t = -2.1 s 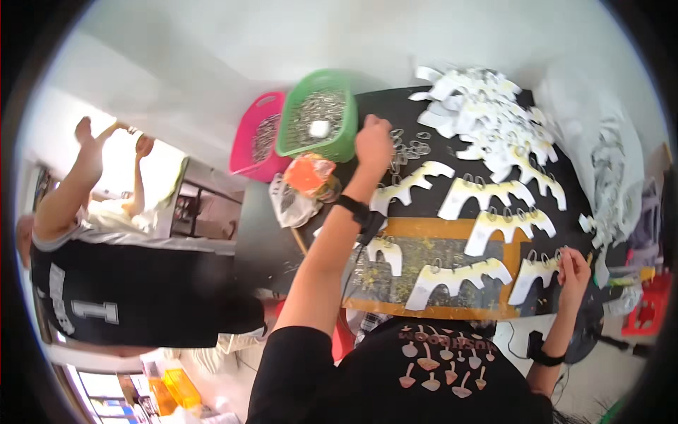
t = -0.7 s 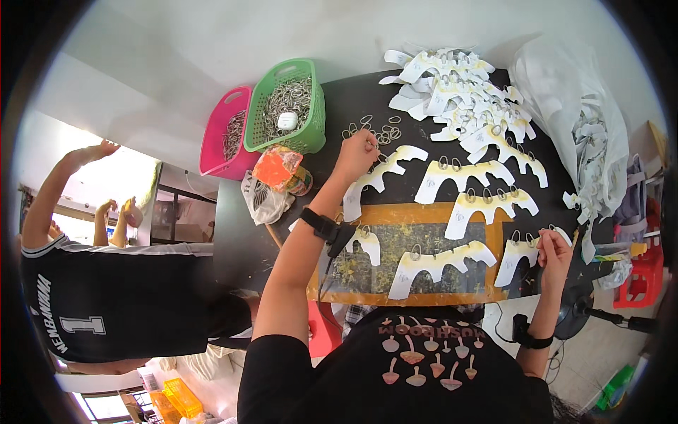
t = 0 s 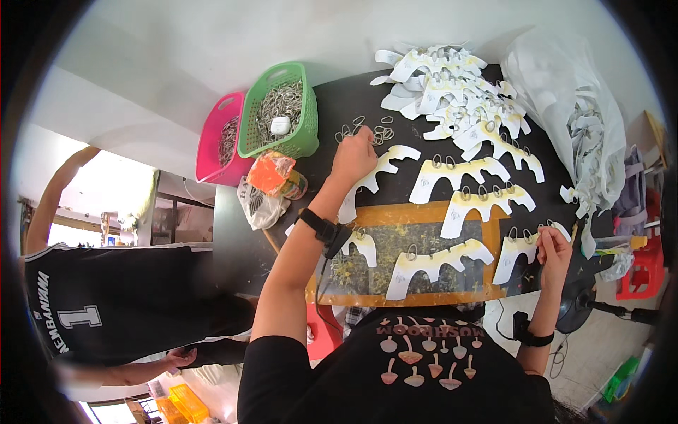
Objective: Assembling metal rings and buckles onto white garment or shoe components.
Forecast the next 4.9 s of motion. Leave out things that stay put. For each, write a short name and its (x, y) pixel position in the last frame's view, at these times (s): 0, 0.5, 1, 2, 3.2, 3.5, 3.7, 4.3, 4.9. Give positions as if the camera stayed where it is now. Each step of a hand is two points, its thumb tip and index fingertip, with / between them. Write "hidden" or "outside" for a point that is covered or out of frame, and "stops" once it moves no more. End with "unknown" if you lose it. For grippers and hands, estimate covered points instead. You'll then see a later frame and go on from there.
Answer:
oval metal ring: hidden hidden hidden hidden hidden (374, 131) (393, 147) (393, 149) (391, 153)
left hand: (368, 146)/(367, 139) (371, 147)/(370, 140) (367, 152)/(369, 148) (381, 157)/(375, 150) (382, 129)/(388, 119) (371, 126)/(371, 121) (387, 144)/(386, 144) (389, 147)/(382, 141) (388, 147)/(388, 144)

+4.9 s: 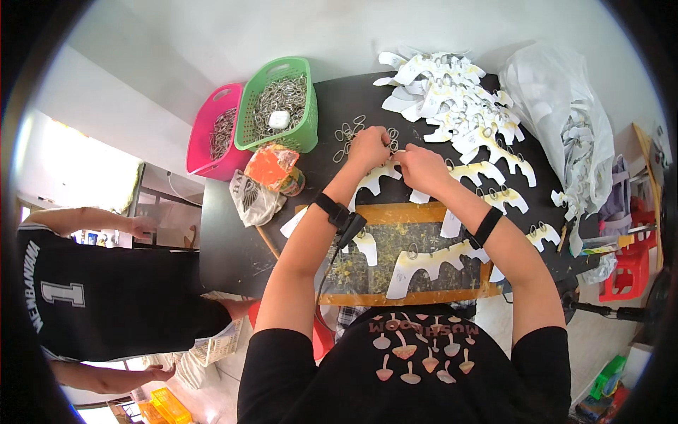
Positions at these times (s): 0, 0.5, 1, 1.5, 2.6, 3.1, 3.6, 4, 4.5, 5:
left hand: (386, 148)/(385, 145) (369, 134)/(368, 134) (378, 130)/(376, 121) (368, 126)/(364, 122) (399, 122)/(397, 112) (426, 147)/(420, 115) (402, 181)/(400, 152) (349, 226)/(345, 206) (341, 222)/(337, 205) (345, 168)/(343, 157)
right hand: (406, 165)/(398, 162) (405, 162)/(397, 157) (424, 140)/(420, 132) (438, 136)/(434, 127) (435, 131)/(431, 120) (425, 136)/(420, 136) (476, 138)/(470, 131) (475, 154)/(474, 150) (471, 158)/(467, 155) (471, 160)/(467, 159)

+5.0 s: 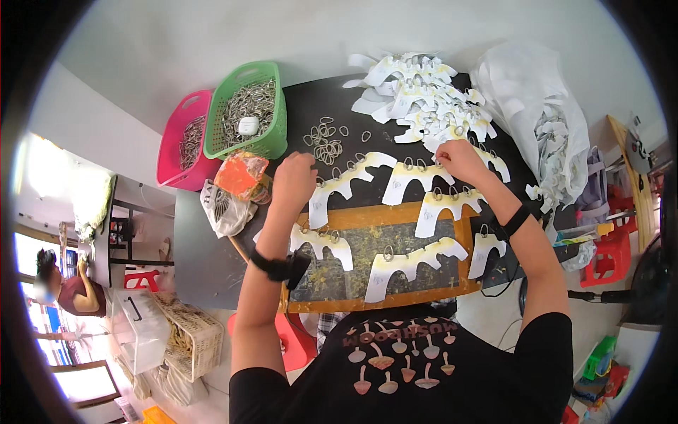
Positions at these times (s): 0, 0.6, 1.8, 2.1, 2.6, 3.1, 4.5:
left hand: (315, 173)/(312, 162) (338, 153)/(338, 133) (344, 152)/(343, 143) (324, 178)/(322, 167) (314, 200)/(311, 191) (307, 207)/(305, 199) (309, 222)/(305, 214)
right hand: (442, 159)/(439, 158) (434, 150)/(435, 148) (369, 193)/(370, 188) (360, 191)/(363, 187) (362, 177)/(361, 171) (396, 167)/(396, 163) (450, 152)/(440, 144)

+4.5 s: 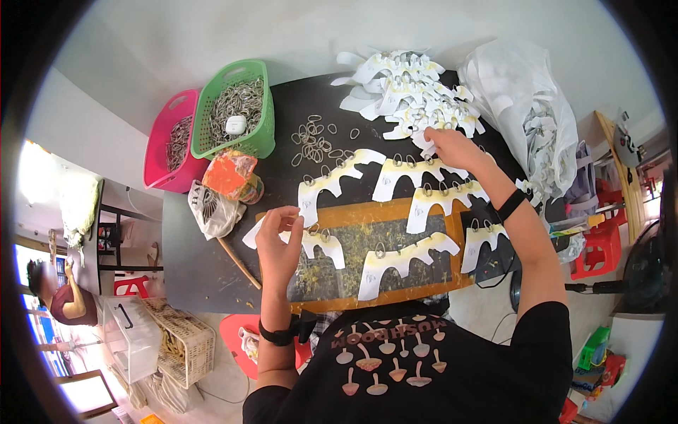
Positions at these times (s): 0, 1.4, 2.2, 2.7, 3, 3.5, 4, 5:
white notched shoe piece: (404, 257) (404, 257) (404, 257) (389, 263) (392, 263) (399, 255) (397, 258) (393, 257)
left hand: (300, 220)/(297, 212) (295, 156)/(294, 146) (390, 241)/(391, 236) (392, 241)/(392, 238) (398, 245)/(397, 242) (396, 240)/(393, 237) (391, 235)/(388, 231) (333, 135)/(336, 129)

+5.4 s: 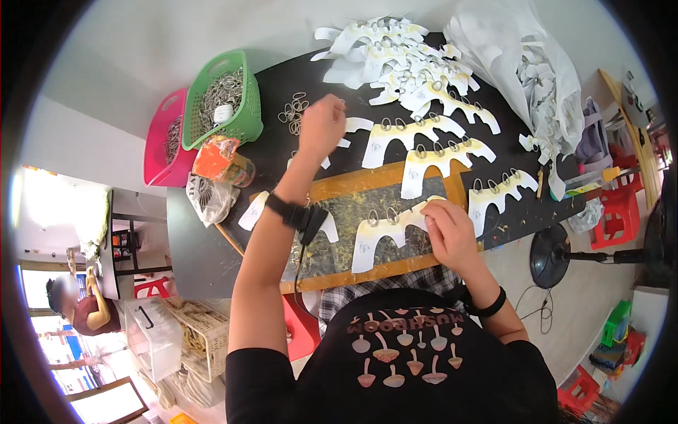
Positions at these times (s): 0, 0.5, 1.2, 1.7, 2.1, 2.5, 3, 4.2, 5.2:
white notched shoe piece: (397, 226) (396, 227) (396, 227) (398, 228) (399, 230) (418, 228) (397, 226) (386, 246) (384, 248)
oval metal ring: (342, 103) (412, 207) (411, 210) (411, 210) (411, 210) (411, 210) (411, 210) hidden hidden
oval metal ring: hidden hidden hidden (410, 164) (431, 204) (427, 208) (421, 214) stops
oval metal ring: (373, 218) (373, 218) (373, 218) (373, 218) (373, 218) (373, 218) (373, 218) (373, 234) (375, 234)
left hand: (340, 114)/(341, 108) (406, 203)/(407, 199) (337, 112)/(343, 102) (396, 160)/(409, 158) (427, 196)/(430, 186) (424, 191)/(428, 181) (373, 242)/(357, 229) (371, 245)/(369, 219) (367, 246)/(368, 246)
right hand: (428, 223)/(424, 213) (431, 231)/(427, 223) (423, 232)/(418, 221) (454, 216)/(451, 206) (446, 228)/(442, 218) (441, 223)/(435, 213) (442, 219)/(433, 205) (386, 240)/(382, 235) (383, 243)/(379, 238)

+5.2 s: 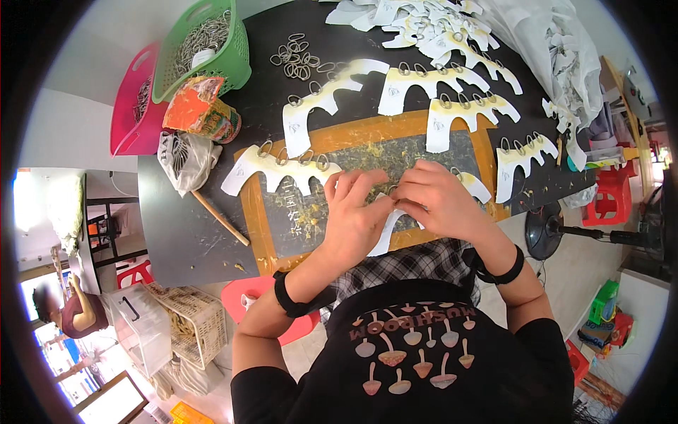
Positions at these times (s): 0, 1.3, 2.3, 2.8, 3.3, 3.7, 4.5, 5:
right hand: (404, 206)/(400, 199) (416, 222)/(402, 212) (419, 213)/(412, 203) (423, 215)/(413, 204) (415, 209)/(403, 196) (421, 206)/(407, 192) (425, 209)/(419, 195) (408, 207)/(399, 196)

